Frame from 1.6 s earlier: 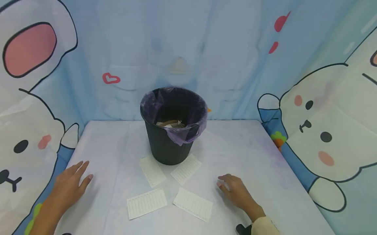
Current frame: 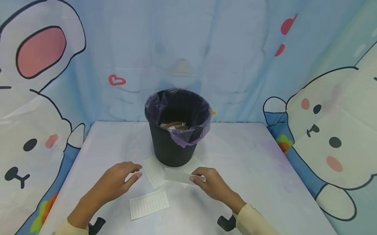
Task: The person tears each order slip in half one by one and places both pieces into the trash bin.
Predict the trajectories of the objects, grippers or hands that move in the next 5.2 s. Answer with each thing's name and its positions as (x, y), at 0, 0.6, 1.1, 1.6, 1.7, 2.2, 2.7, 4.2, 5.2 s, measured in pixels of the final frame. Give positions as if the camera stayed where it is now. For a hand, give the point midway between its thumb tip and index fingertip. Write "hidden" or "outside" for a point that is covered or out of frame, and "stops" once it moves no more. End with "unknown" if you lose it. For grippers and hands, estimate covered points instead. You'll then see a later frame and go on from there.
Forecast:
white lined order slip: (180, 176) (166, 180) (168, 182) (168, 186) (169, 187) (170, 186) (169, 185) (172, 184) (172, 184)
left hand: (154, 170) (175, 176) (176, 176) (176, 176) (176, 175) stops
right hand: (201, 177) (181, 177) (180, 176) (180, 176) (180, 175) (180, 173) stops

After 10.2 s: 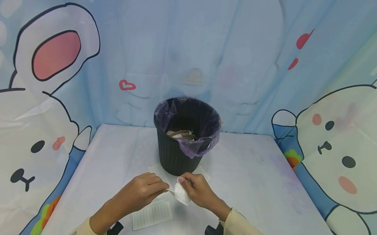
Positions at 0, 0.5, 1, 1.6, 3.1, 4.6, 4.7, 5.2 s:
white lined order slip: (180, 193) (180, 193) (181, 192) (182, 191) (199, 172) (204, 122) (177, 123) hidden
left hand: (178, 188) (179, 188) (180, 188) (181, 189) (179, 159) (186, 116) (187, 117) (184, 118)
right hand: (189, 179) (190, 179) (191, 178) (191, 177) (209, 161) (215, 112) (216, 112) (222, 110)

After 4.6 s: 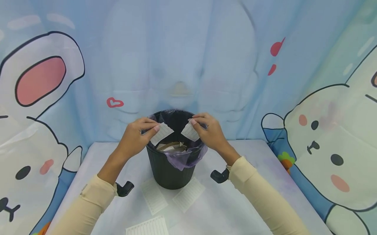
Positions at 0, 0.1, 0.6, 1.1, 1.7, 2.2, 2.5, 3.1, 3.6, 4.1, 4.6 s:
white lined order slip: (190, 131) (163, 134) hidden hidden hidden hidden hidden hidden hidden hidden hidden
white lined order slip: (147, 229) (147, 229) (147, 229) (147, 229) (146, 232) (147, 230) (147, 230) (147, 225) (151, 214) (152, 211) (158, 201)
left hand: (171, 127) (173, 128) (169, 130) (153, 160) (158, 215) (159, 223) (159, 224) (161, 220) (166, 215) (165, 209) (169, 193)
right hand: (201, 121) (201, 121) (207, 118) (228, 128) (238, 157) (229, 169) (225, 172) (213, 177) (174, 199) (171, 199) (176, 193)

